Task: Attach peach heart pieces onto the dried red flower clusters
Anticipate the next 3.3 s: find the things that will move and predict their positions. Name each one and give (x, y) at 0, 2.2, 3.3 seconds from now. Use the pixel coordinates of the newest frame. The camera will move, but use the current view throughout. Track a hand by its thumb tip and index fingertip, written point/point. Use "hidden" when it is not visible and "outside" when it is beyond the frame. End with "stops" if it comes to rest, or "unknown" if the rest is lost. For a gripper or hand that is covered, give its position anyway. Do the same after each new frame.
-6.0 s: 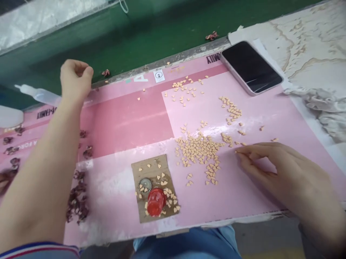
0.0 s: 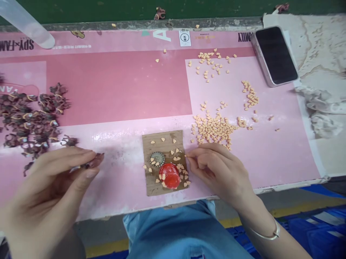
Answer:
right hand: (192, 156)/(195, 172) (262, 145)/(271, 146) (260, 138)/(258, 140)

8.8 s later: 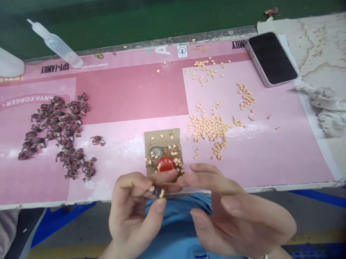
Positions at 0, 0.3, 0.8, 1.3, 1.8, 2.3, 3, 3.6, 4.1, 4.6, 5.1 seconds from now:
dried red flower cluster: (157, 191) (172, 204) (168, 216) (160, 235) (135, 243) (67, 246) (86, 224) (110, 165) (138, 62) (129, 108) (117, 166)
peach heart piece: (162, 194) (177, 203) (173, 219) (166, 234) (139, 243) (114, 231) (88, 220) (115, 169) hidden hidden hidden
left hand: (161, 197)/(152, 192) (162, 204)/(165, 209) (157, 216)/(163, 228) (152, 228)/(156, 240) (129, 237)/(128, 244) (67, 250)/(59, 248) (86, 226)/(80, 220) (115, 162)/(110, 156) (148, 54)/(145, 54) unknown
right hand: (183, 201)/(196, 207) (183, 197)/(192, 230) (177, 219)/(175, 245) (171, 240)/outside (143, 258)/outside (64, 254)/(78, 250) (93, 221)/(94, 227) (121, 171)/(135, 169) (159, 57)/(161, 45) (177, 54)/(174, 43) (236, 148)/(239, 151)

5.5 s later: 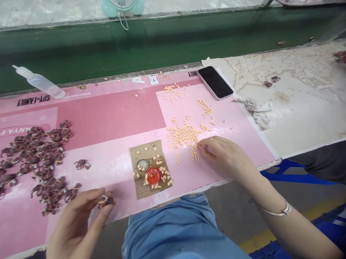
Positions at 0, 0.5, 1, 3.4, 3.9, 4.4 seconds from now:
dried red flower cluster: (106, 200) (114, 201) (112, 199) hidden (103, 69) (166, 61)
peach heart piece: hidden (197, 144) (167, 158) hidden hidden hidden
left hand: (109, 204)/(99, 193) (113, 205)/(108, 192) (115, 196)/(105, 190) unknown
right hand: (203, 147)/(203, 155) (201, 146)/(206, 150) (173, 159)/(171, 168) (216, 134)/(217, 133) (213, 132)/(212, 137) unknown

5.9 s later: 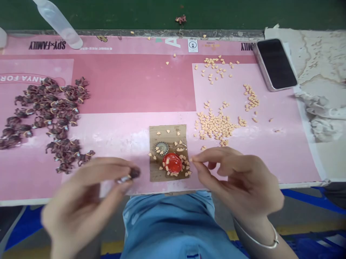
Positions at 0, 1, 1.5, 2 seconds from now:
dried red flower cluster: (130, 175) (162, 181) (128, 64) (113, 10)
peach heart piece: (191, 160) (164, 176) hidden hidden
right hand: (196, 160)/(211, 184) (179, 198)/(169, 220) (255, 128)/(258, 127) (251, 126)/(251, 128)

